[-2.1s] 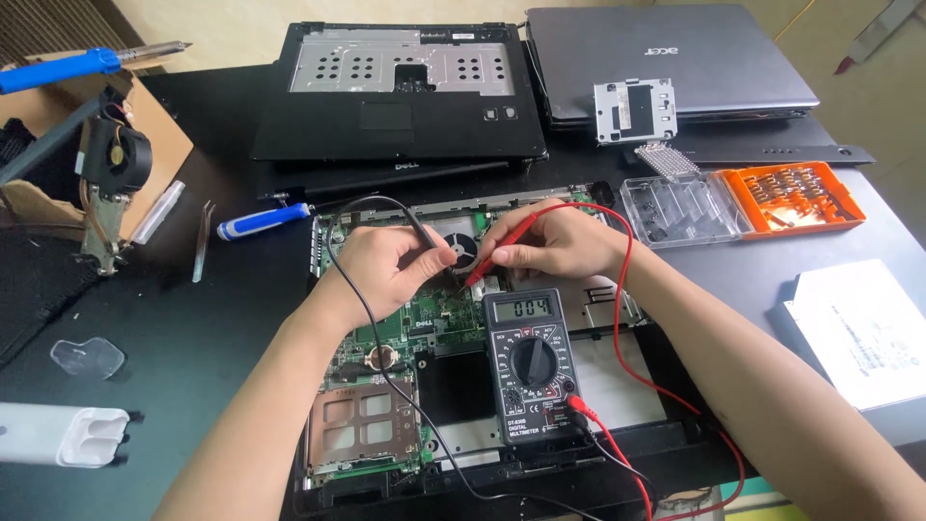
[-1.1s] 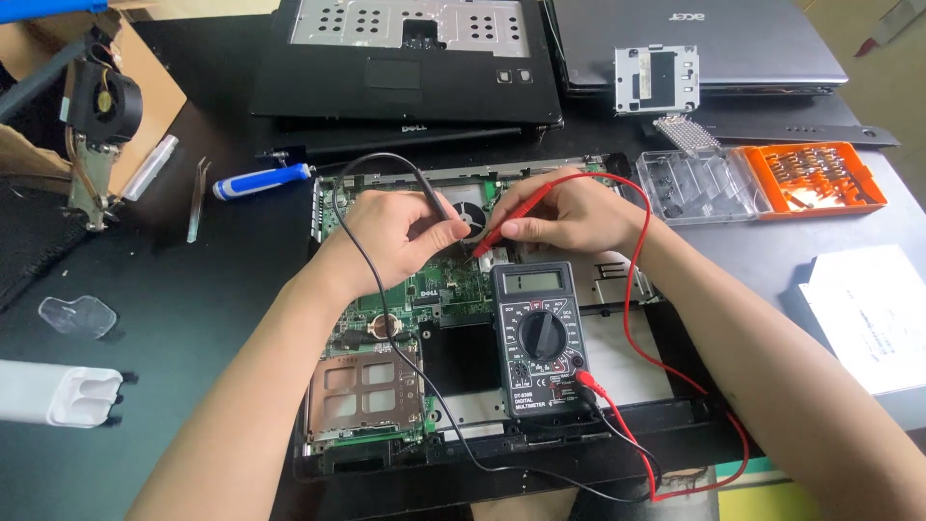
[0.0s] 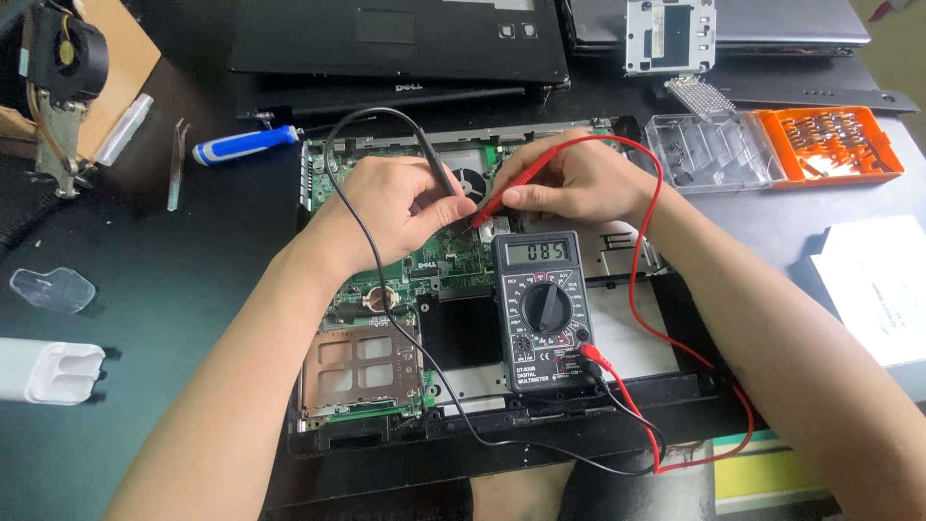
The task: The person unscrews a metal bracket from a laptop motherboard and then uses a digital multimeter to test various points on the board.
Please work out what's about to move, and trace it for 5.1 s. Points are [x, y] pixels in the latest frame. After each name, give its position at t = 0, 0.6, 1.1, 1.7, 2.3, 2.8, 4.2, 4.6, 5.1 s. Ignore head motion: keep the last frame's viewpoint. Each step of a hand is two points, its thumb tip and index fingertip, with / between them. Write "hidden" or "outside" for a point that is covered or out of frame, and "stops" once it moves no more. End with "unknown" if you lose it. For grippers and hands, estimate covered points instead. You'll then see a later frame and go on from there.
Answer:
left hand: [472, 196]/[460, 211] [474, 195]/[461, 211] [471, 204]/[455, 200] [473, 204]/[452, 204] [474, 205]/[453, 204] [474, 206]/[453, 206] [473, 210]/[453, 208] stops

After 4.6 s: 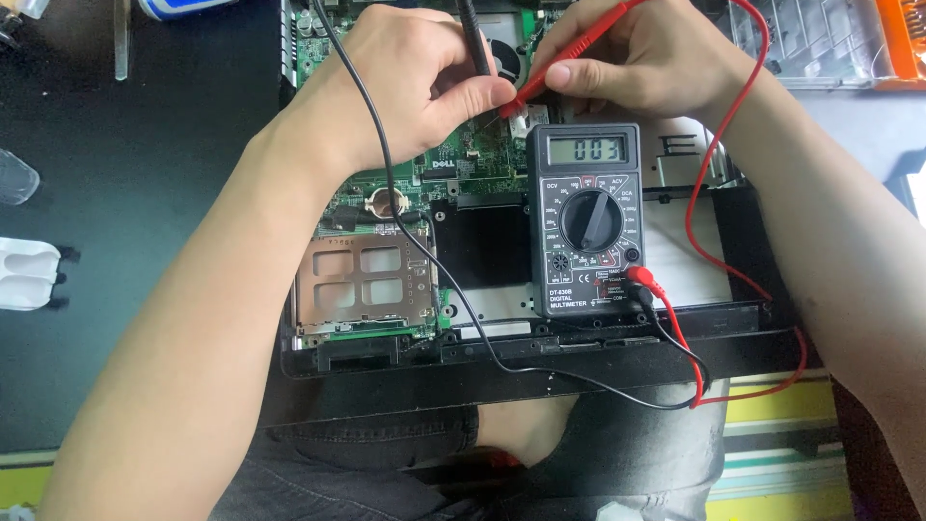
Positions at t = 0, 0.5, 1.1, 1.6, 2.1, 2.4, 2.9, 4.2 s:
black multimeter probe: [475, 41] [477, 49] [481, 54] [483, 62] [482, 66] [482, 69] [481, 72] [485, 59]
red multimeter probe: [566, 56] [566, 62] [560, 66] [558, 69] [557, 73] [556, 76] [557, 72] [566, 68]
left hand: [510, 88]/[482, 85] [513, 95]/[478, 90] [508, 88]/[466, 96] [509, 94]/[471, 101] stops
right hand: [551, 87]/[537, 72] [548, 92]/[534, 80] [556, 86]/[538, 80] [555, 90]/[539, 86] stops

